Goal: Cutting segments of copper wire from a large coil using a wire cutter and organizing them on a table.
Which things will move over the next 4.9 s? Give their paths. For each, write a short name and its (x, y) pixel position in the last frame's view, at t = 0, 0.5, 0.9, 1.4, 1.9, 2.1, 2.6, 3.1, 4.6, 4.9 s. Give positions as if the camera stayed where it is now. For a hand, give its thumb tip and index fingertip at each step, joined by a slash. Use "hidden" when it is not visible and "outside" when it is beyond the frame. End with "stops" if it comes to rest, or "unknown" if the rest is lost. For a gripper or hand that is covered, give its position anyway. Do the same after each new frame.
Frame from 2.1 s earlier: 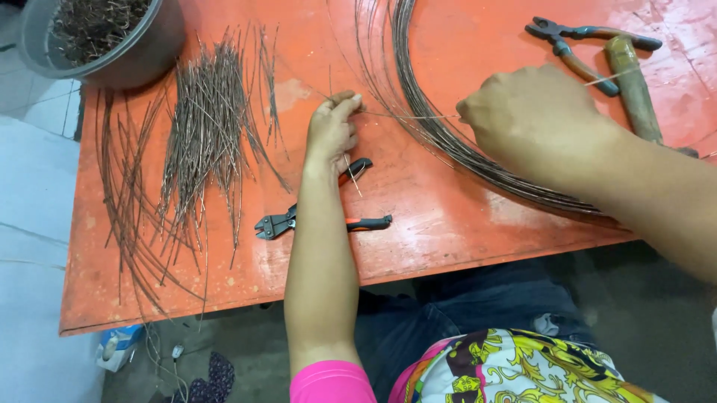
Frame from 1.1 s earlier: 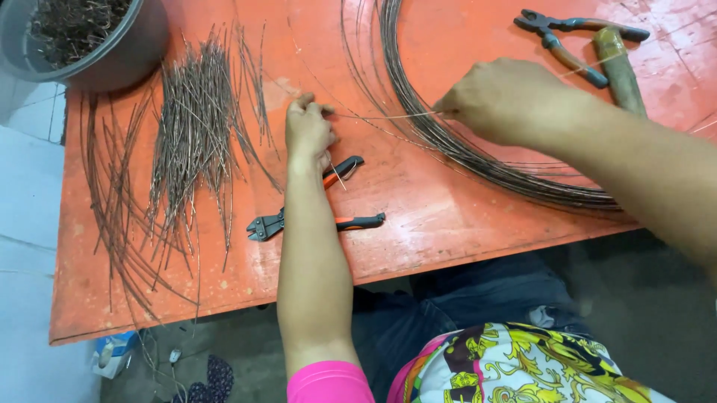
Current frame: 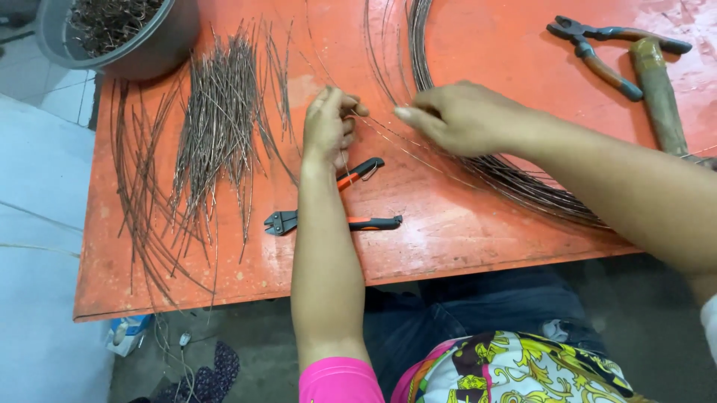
long copper wire strand: (431, 166) (418, 148) (410, 158) (402, 180) (409, 216) (420, 212) (444, 199) (425, 182) (390, 220) (381, 225)
short copper wire piece: (343, 151) (332, 154) (324, 157) (315, 159) (320, 148) (322, 143) (328, 130) hidden (299, 146) (300, 144)
left hand: (349, 100)/(351, 101) (398, 131)/(397, 135) (397, 150)/(392, 151) (314, 90)/(316, 96) (331, 121)/(320, 128) (334, 117)/(324, 122) (362, 126)/(345, 135) (366, 130)/(367, 140) (265, 80)/(277, 89) (280, 91)/(294, 83)
right hand: (395, 112)/(435, 130) (352, 35)/(338, 70) (351, 96)/(348, 97) (374, 170)/(367, 166) (358, 147)/(359, 124) (376, 141)/(377, 131) (437, 191)/(442, 171) (320, 87)/(310, 87) (347, 183)/(353, 185) (363, 209)/(369, 205)

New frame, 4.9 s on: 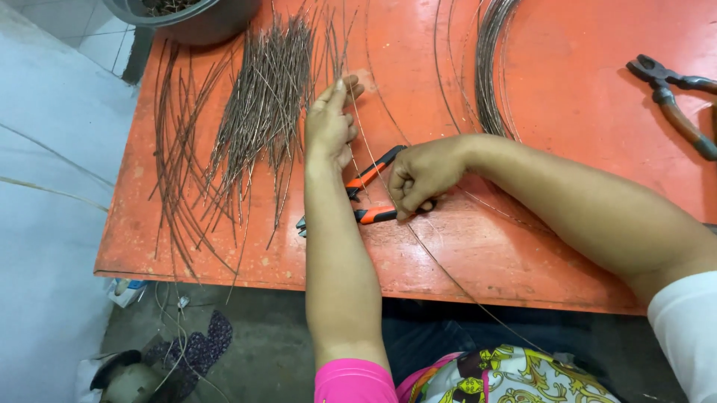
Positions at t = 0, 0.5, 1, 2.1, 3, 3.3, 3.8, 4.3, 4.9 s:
orange and black wire cutter: (361, 203) (361, 203) (361, 203) (370, 198) (385, 191) (405, 172) (395, 159) (383, 92) (397, 167)
long copper wire strand: (417, 237) (405, 233) (395, 247) (401, 235) (370, 256) stops
short copper wire piece: (347, 140) (345, 138) (346, 135) (339, 130) (317, 142) stops
left hand: (340, 83)/(354, 77) (334, 81)/(348, 76) (323, 77)/(336, 68) (324, 74)/(339, 76) (308, 79)/(324, 78) (304, 84)/(319, 83) (309, 89)/(324, 86) stops
right hand: (402, 218)/(409, 215) (392, 197)/(394, 204) (367, 210)/(399, 209) (386, 220)/(404, 209) (398, 206)/(408, 189) (415, 187)/(443, 171) (415, 173)/(415, 168) (396, 119)/(364, 88) (425, 181)/(415, 170)

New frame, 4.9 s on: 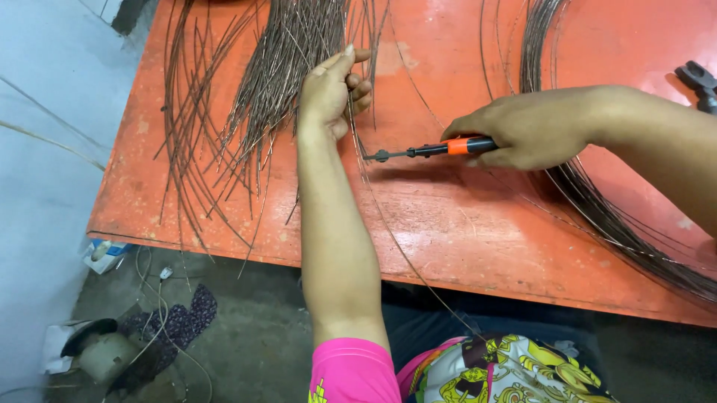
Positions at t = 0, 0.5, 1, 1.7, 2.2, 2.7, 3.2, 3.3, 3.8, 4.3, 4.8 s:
orange and black wire cutter: (439, 149) (439, 146) (436, 166) (429, 164) (442, 139) (439, 62) (447, 67) (446, 67) (445, 67) (454, 69) (463, 137)
long copper wire strand: (392, 237) (393, 238) (394, 239) (396, 239) (416, 232) (483, 239) (482, 258) (483, 261) (480, 268) (472, 268) (480, 275)
short copper wire piece: (351, 115) (352, 116) (352, 121) (350, 118) (338, 106) (389, 156) (398, 150) (398, 151) (396, 153) (374, 139) (340, 136)
left hand: (350, 48)/(368, 51) (353, 53)/(369, 56) (352, 56)/(369, 57) (346, 51)/(362, 53) (319, 41)/(335, 37) (383, 90)/(393, 93) (392, 103)/(405, 96) (393, 102)/(404, 95) (392, 103)/(404, 99) (364, 100)/(378, 94) (330, 88)/(339, 81)
right hand: (473, 166)/(459, 153) (468, 161)/(443, 148) (462, 176)/(463, 176) (452, 183)/(460, 172) (470, 159)/(473, 153) (451, 93)/(472, 81) (469, 101)/(471, 87) (469, 100)/(473, 86) (469, 99)/(473, 87) (466, 107)/(490, 89) (507, 131)/(508, 134)

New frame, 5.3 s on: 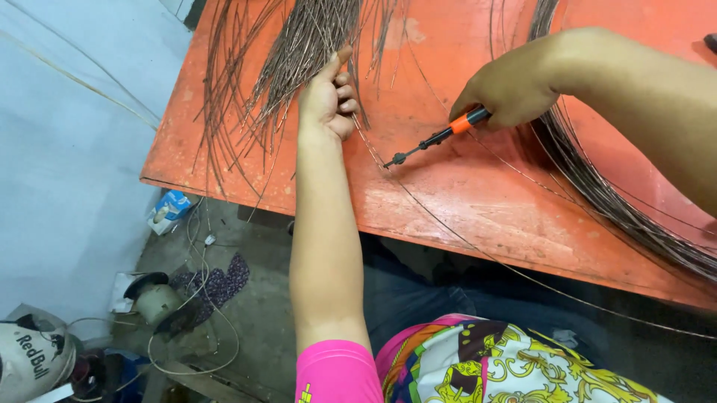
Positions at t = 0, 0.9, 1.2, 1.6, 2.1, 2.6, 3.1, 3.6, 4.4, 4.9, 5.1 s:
orange and black wire cutter: (446, 133) (432, 63) (417, 35) (422, 52) (431, 51) (439, 118) (435, 129) (435, 94) (417, 52) (424, 65) (429, 63)
long copper wire strand: (482, 254) (488, 200) (495, 184) (487, 222) (492, 248) (482, 243) (486, 247) (504, 212) (515, 206) (509, 222) (512, 229)
short copper wire piece: (351, 112) (346, 118) (394, 144) (397, 145) (377, 139) (335, 108) (345, 103) (335, 102) (407, 145) (403, 155) (398, 155)
left hand: (337, 54)/(347, 48) (324, 66)/(333, 58) (373, 87)/(387, 76) (382, 93)/(395, 88) (364, 90)/(377, 84) (315, 50)/(328, 44) (330, 43)/(344, 37) (305, 53)/(316, 48) (383, 98)/(398, 91) (381, 101)/(397, 97) (379, 101)/(395, 97)
right hand: (493, 116)/(473, 136) (469, 82)/(475, 71) (444, 59)/(452, 43) (454, 74)/(450, 63) (455, 79)/(462, 62) (484, 116)/(483, 120) (479, 117)/(470, 134) (474, 103)/(471, 100) (452, 75)/(454, 64) (455, 92)/(466, 77) (451, 98)/(483, 73)

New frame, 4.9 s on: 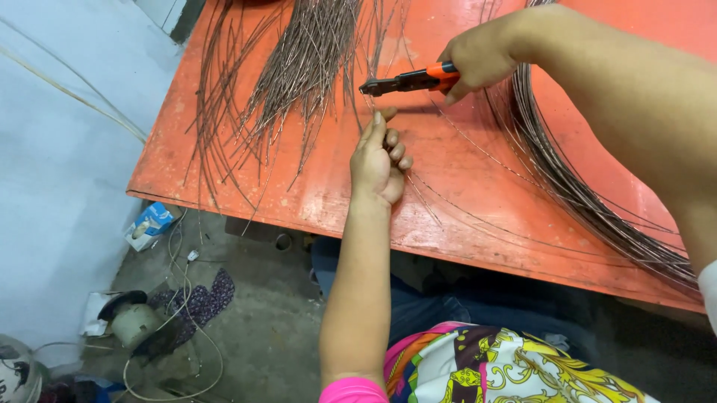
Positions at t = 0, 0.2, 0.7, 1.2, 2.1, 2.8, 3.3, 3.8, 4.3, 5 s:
orange and black wire cutter: (419, 81) (426, 77) (458, 114) (466, 124) (453, 120) (427, 75) (434, 86) (440, 85) (451, 115) (510, 109)
long copper wire strand: (504, 231) (507, 237) (505, 218) (506, 222) (516, 218) (528, 181) (532, 194) (534, 196) (540, 208) (535, 206)
short copper wire piece: (400, 166) (395, 166) (351, 116) (352, 113) (357, 110) (422, 154) (428, 169) (422, 170) (429, 203) (407, 196)
left hand: (379, 114)/(394, 110) (376, 114)/(391, 110) (330, 68)/(342, 60) (335, 62)/(346, 55) (335, 59)/(345, 51) (396, 117)/(407, 105) (398, 123)/(410, 113) (396, 126)/(409, 123) (431, 148)/(447, 147) (406, 135)/(415, 135)
right hand: (449, 106)/(459, 92) (446, 112)/(476, 88) (487, 123)/(485, 121) (501, 121)/(486, 127) (507, 107)/(499, 117) (459, 89)/(463, 76) (462, 112)/(480, 94) (447, 114)/(471, 99) (439, 149)/(443, 100) (449, 159)/(458, 142)

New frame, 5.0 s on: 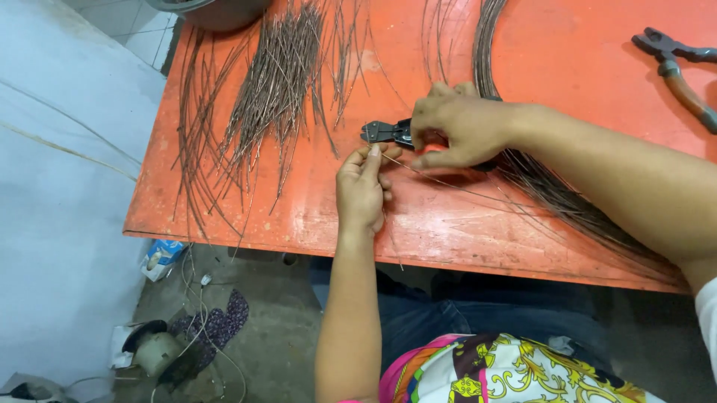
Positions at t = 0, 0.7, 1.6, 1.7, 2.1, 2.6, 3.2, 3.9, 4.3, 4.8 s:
long copper wire strand: (510, 204) (540, 225) (553, 238) (564, 245) (561, 236) (569, 222) (609, 134) (593, 129) (530, 81) (517, 103)
short copper wire piece: (384, 207) hidden hidden hidden (358, 126) (380, 120) (393, 111) (409, 100) (385, 83) (364, 63)
left hand: (375, 148)/(384, 147) (370, 85)/(342, 80) (380, 91)/(371, 81) (397, 97)/(388, 78) (444, 122)/(440, 116) (448, 119)/(449, 115) (454, 113)/(463, 99) (431, 98)/(430, 108) (399, 89)/(397, 99) (374, 57)/(380, 58)
right hand: (417, 168)/(425, 150) (416, 171)/(432, 165) (443, 177)/(444, 181) (449, 188)/(448, 191) (454, 167)/(455, 171) (534, 143)/(549, 161) (508, 133)/(512, 141) (490, 119)/(489, 127) (534, 78)/(563, 88) (504, 103)/(542, 126)

